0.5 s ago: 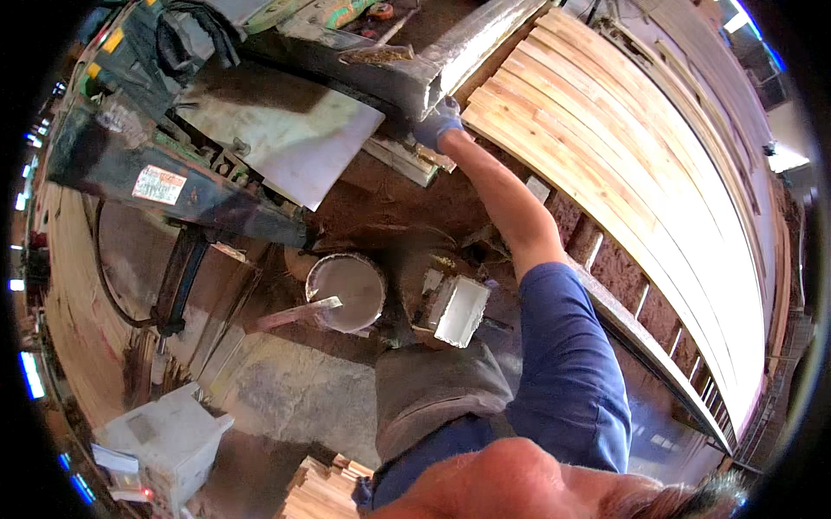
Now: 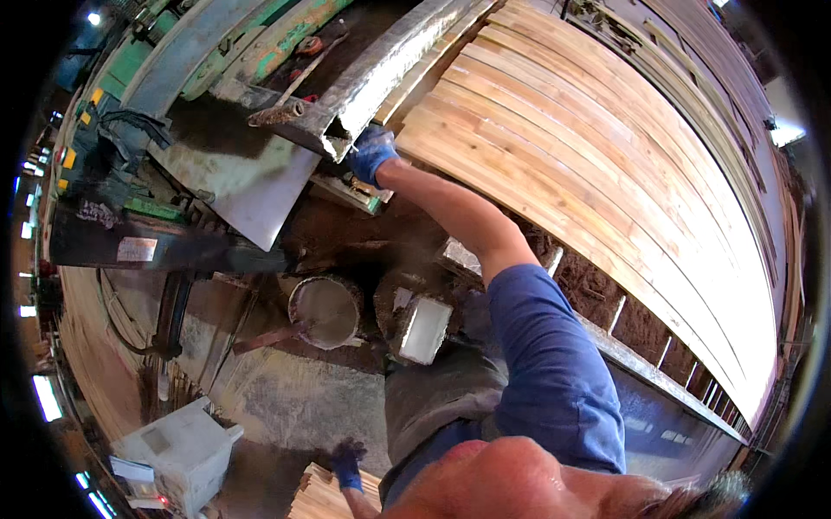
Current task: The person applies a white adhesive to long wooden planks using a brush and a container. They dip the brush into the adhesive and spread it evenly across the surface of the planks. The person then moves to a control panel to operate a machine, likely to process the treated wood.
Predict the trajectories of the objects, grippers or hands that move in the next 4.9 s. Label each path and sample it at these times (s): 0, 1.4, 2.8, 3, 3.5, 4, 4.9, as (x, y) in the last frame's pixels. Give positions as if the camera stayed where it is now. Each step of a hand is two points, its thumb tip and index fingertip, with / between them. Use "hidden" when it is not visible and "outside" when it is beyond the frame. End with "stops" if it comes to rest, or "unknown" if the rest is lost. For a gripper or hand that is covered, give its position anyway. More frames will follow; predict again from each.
long pale wooden plank: (600, 259) (556, 220) (495, 391) (495, 391) hidden hidden hidden
left hand: (345, 447)/(349, 443) (516, 214)/(504, 197) (363, 485)/(372, 485) (352, 498)/(362, 496) (256, 469)/(259, 463) (257, 483)/(262, 480) (131, 365)/(134, 365)
right hand: (362, 157)/(364, 155) (569, 242)/(582, 233) (476, 245)/(467, 240) (388, 387)/(389, 381) (213, 417)/(209, 413) (156, 403)/(158, 398) (112, 295)/(115, 295)

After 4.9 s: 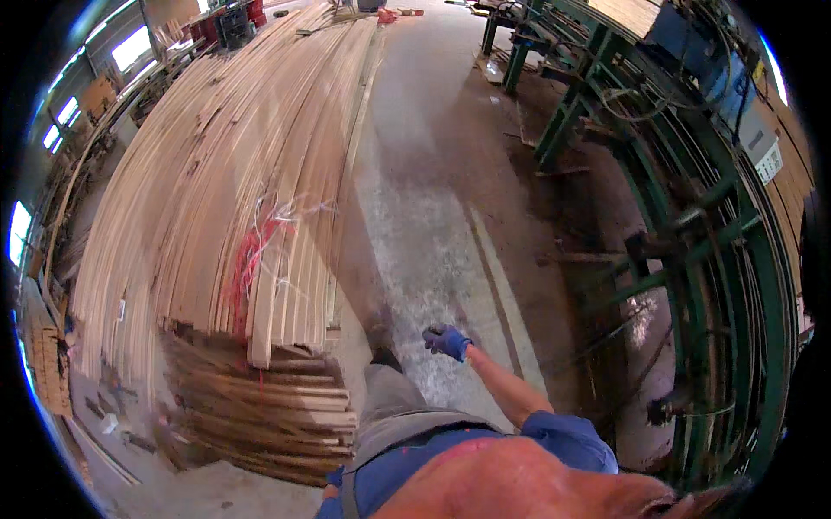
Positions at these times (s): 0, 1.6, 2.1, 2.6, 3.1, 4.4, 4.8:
left hand: (346, 446)/(352, 451) (363, 68)/(366, 71) (367, 33)/(370, 35) (382, 28)/(384, 29) outside outside outside
right hand: (428, 341)/(427, 344) (425, 62)/(424, 64) (419, 24)/(420, 27) outside outside (483, 3)/(482, 4) (492, 2)/(491, 3)

